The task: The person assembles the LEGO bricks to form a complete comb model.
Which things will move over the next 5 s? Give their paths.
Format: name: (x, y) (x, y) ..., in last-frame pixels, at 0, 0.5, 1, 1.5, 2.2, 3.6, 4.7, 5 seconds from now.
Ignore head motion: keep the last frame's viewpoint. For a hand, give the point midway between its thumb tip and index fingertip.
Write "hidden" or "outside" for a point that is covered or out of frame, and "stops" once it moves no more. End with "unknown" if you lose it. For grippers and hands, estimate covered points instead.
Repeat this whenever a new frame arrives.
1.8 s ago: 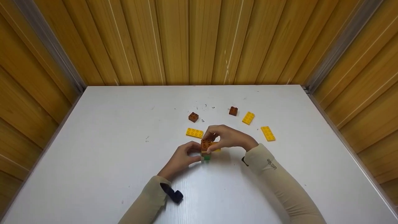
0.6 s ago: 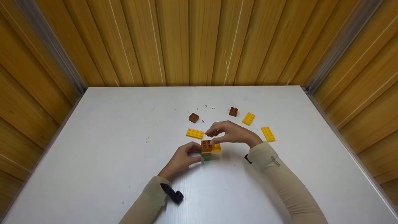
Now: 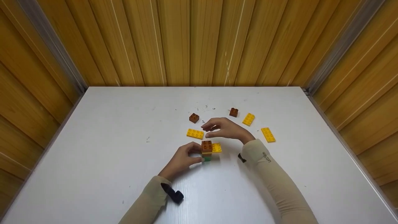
flat yellow 2x4 LEGO plate: (195, 134) (195, 134) (195, 134) (195, 134) (195, 134) (201, 134) (205, 131) (207, 131)
right hand: (207, 135) (203, 131) (200, 131) (199, 133) (197, 136) (203, 136) (207, 134) (209, 134)

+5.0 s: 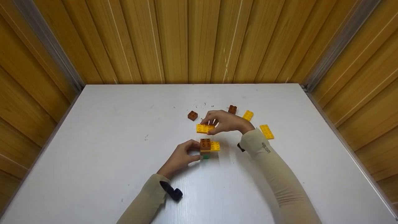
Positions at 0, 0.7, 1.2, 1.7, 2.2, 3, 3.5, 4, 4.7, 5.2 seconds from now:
flat yellow 2x4 LEGO plate: (205, 129) (208, 134) (210, 139) stops
right hand: (208, 132) (211, 138) (213, 142) stops

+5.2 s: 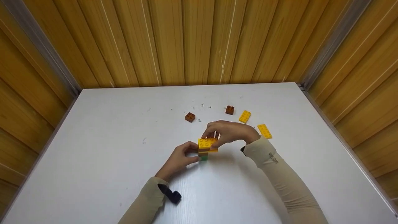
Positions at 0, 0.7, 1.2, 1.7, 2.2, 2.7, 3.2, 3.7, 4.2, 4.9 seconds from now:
brown 2x2 LEGO brick: (230, 110) (230, 110) (230, 110) (230, 110) (230, 110) (229, 110) (230, 109) (228, 111) (228, 117) (225, 122)
right hand: (211, 146) (212, 139) (217, 130) (223, 117) (230, 112) (231, 112) (233, 111) (233, 113) (231, 119) (227, 125)

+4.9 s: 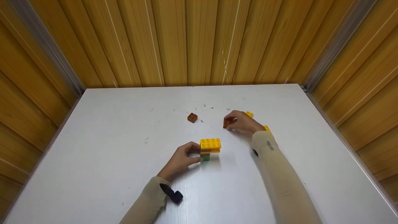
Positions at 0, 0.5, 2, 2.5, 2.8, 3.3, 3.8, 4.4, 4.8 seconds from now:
brown 2x2 LEGO brick: (228, 123) (224, 123) (213, 128) (208, 135) (207, 138) (206, 140) stops
right hand: (229, 126) (226, 126) (215, 131) (211, 139) (210, 141) (208, 143) stops

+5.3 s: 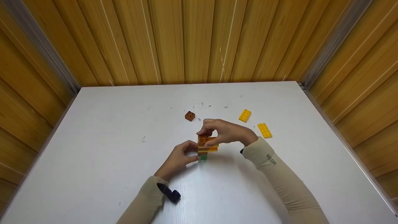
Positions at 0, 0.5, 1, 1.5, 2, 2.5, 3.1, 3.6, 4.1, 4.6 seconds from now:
right hand: (206, 144) (205, 144) (205, 144) (205, 144) (205, 144) (209, 141) (222, 129) (236, 122) (245, 119) (247, 119)

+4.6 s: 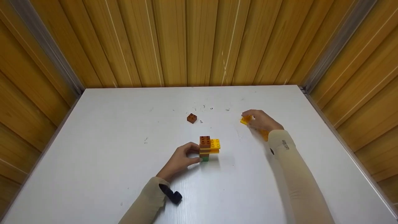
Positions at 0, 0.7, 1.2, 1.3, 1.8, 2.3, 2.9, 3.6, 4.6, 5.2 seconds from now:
flat yellow 2x4 LEGO plate: (246, 119) (245, 122) (245, 124) (245, 124) (244, 124) (239, 123) (234, 123) (225, 126) (214, 133) (211, 136)
right hand: (249, 121) (248, 124) (246, 128) (246, 128) (245, 126) (239, 126) (233, 126) (225, 131) (213, 138) (210, 142)

